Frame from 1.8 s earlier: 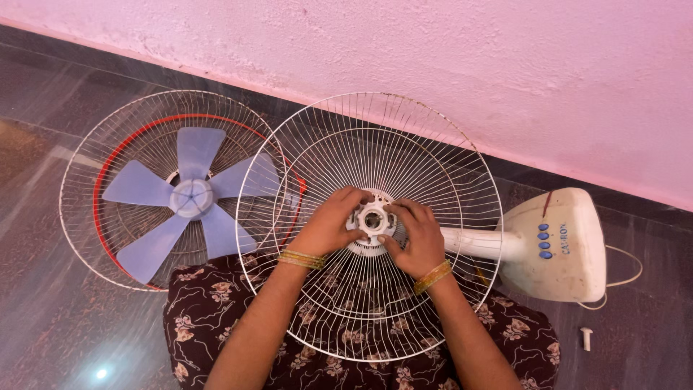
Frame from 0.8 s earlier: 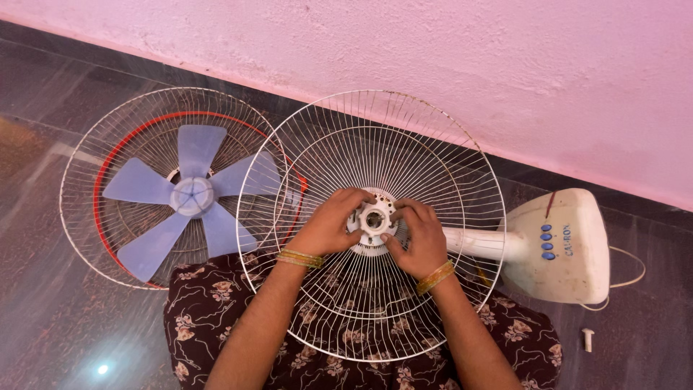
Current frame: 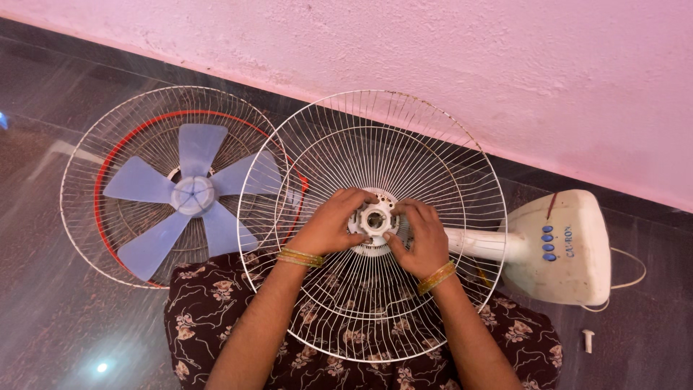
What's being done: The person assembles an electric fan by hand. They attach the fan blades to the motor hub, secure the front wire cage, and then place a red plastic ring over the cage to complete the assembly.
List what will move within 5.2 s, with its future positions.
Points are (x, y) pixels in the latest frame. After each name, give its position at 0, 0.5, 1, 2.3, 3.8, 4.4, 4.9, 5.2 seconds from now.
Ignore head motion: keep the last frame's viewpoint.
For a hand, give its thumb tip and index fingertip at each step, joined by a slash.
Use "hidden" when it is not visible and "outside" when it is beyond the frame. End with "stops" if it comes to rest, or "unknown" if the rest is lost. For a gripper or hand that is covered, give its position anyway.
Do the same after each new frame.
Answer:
left hand: (368, 241)/(375, 201) (365, 231)/(375, 198) (364, 229)/(375, 199) (361, 227)/(373, 199) (363, 236)/(371, 201) (361, 222)/(372, 200) (366, 241)/(373, 202) (368, 237)/(370, 202)

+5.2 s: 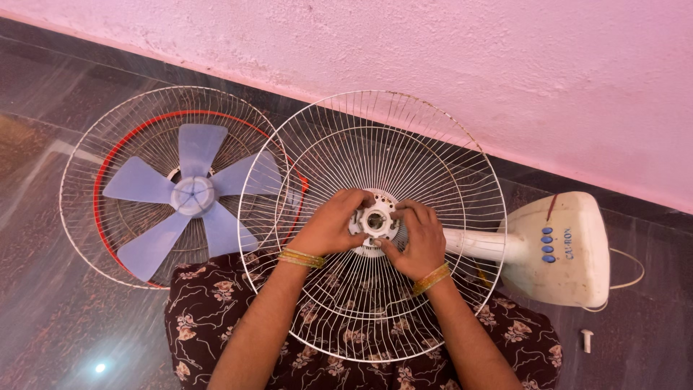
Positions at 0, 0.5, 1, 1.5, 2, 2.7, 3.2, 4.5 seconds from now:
left hand: (367, 238)/(369, 203) (364, 235)/(368, 204) (366, 241)/(370, 203) (363, 236)/(369, 204) (361, 231)/(369, 204) (362, 239)/(375, 201) (367, 245)/(372, 210) (367, 233)/(377, 228)

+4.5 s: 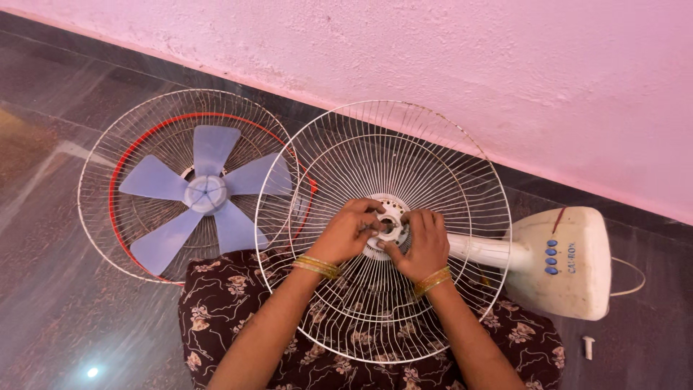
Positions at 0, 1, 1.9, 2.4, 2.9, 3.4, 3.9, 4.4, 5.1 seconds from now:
left hand: (375, 235)/(384, 229) (382, 223)/(396, 218) (386, 225)/(399, 217) (387, 224)/(396, 215) (385, 224)/(392, 213) (384, 221)/(388, 211) (385, 220)/(387, 210) (378, 220)/(389, 211) (383, 225)/(384, 215)
right hand: (380, 244)/(406, 220) (386, 241)/(404, 215) (380, 236)/(403, 218) (382, 226)/(402, 216) (387, 230)/(400, 218) (391, 227)/(399, 220) (393, 231)/(399, 213) (392, 227)/(400, 215) (395, 223)/(398, 215)

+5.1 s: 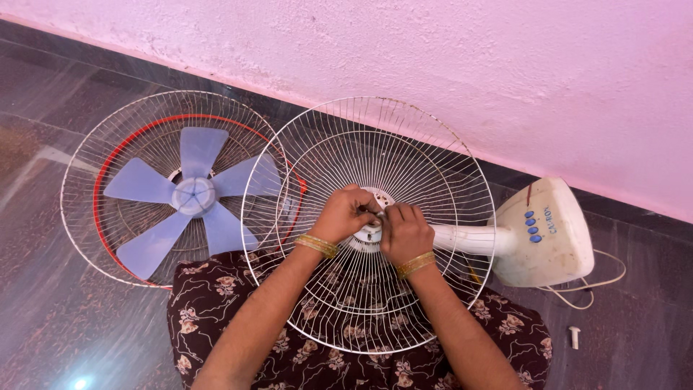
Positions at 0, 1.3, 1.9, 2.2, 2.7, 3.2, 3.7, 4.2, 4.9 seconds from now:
left hand: (374, 221)/(375, 212) (363, 242)/(362, 203) (364, 240)/(360, 210) (362, 235)/(366, 208) (358, 221)/(364, 202) (356, 222)/(363, 199) (359, 240)/(359, 203) (363, 236)/(361, 204) (358, 224)/(367, 207)
right hand: (386, 219)/(389, 212) (384, 240)/(381, 206) (377, 237)/(385, 208) (378, 239)/(391, 214) (370, 236)/(393, 217) stops

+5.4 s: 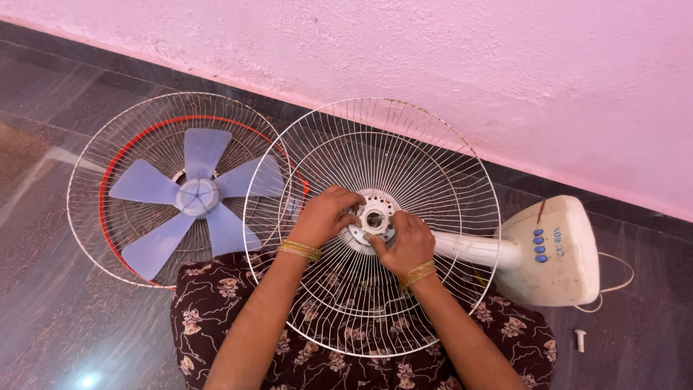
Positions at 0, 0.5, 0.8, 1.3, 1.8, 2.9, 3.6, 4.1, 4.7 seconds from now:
left hand: (359, 224)/(362, 205) (365, 240)/(361, 207) (363, 238)/(362, 214) (362, 230)/(365, 210) (362, 227)/(367, 203) (367, 236)/(370, 205) (361, 233)/(374, 202) (363, 236)/(375, 201) (366, 238)/(362, 210)
right hand: (366, 236)/(392, 226) (377, 238)/(381, 203) (378, 237)/(385, 206) (375, 233)/(391, 211) (373, 232)/(393, 215) (380, 236)/(393, 215) (373, 236)/(395, 223) (373, 235)/(394, 216) (377, 237)/(386, 205)

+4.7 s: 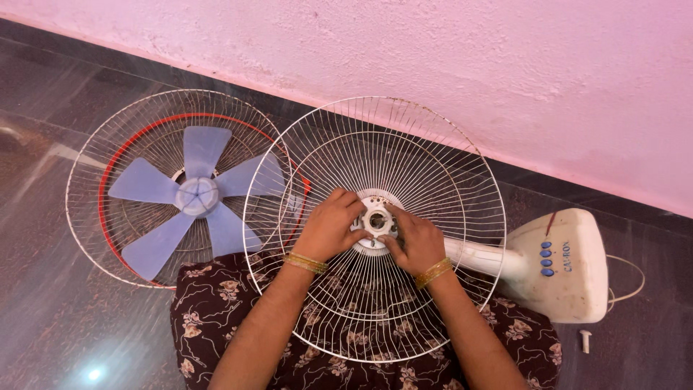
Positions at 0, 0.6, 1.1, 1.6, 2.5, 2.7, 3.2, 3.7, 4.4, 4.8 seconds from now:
right hand: (379, 237)/(389, 205) (376, 234)/(393, 213) (373, 234)/(395, 219) (377, 239)/(394, 217) (379, 237)/(395, 217) (377, 238)/(395, 216) (380, 237)/(396, 217) (375, 235)/(397, 218) (375, 237)/(397, 202) (376, 237)/(388, 201)

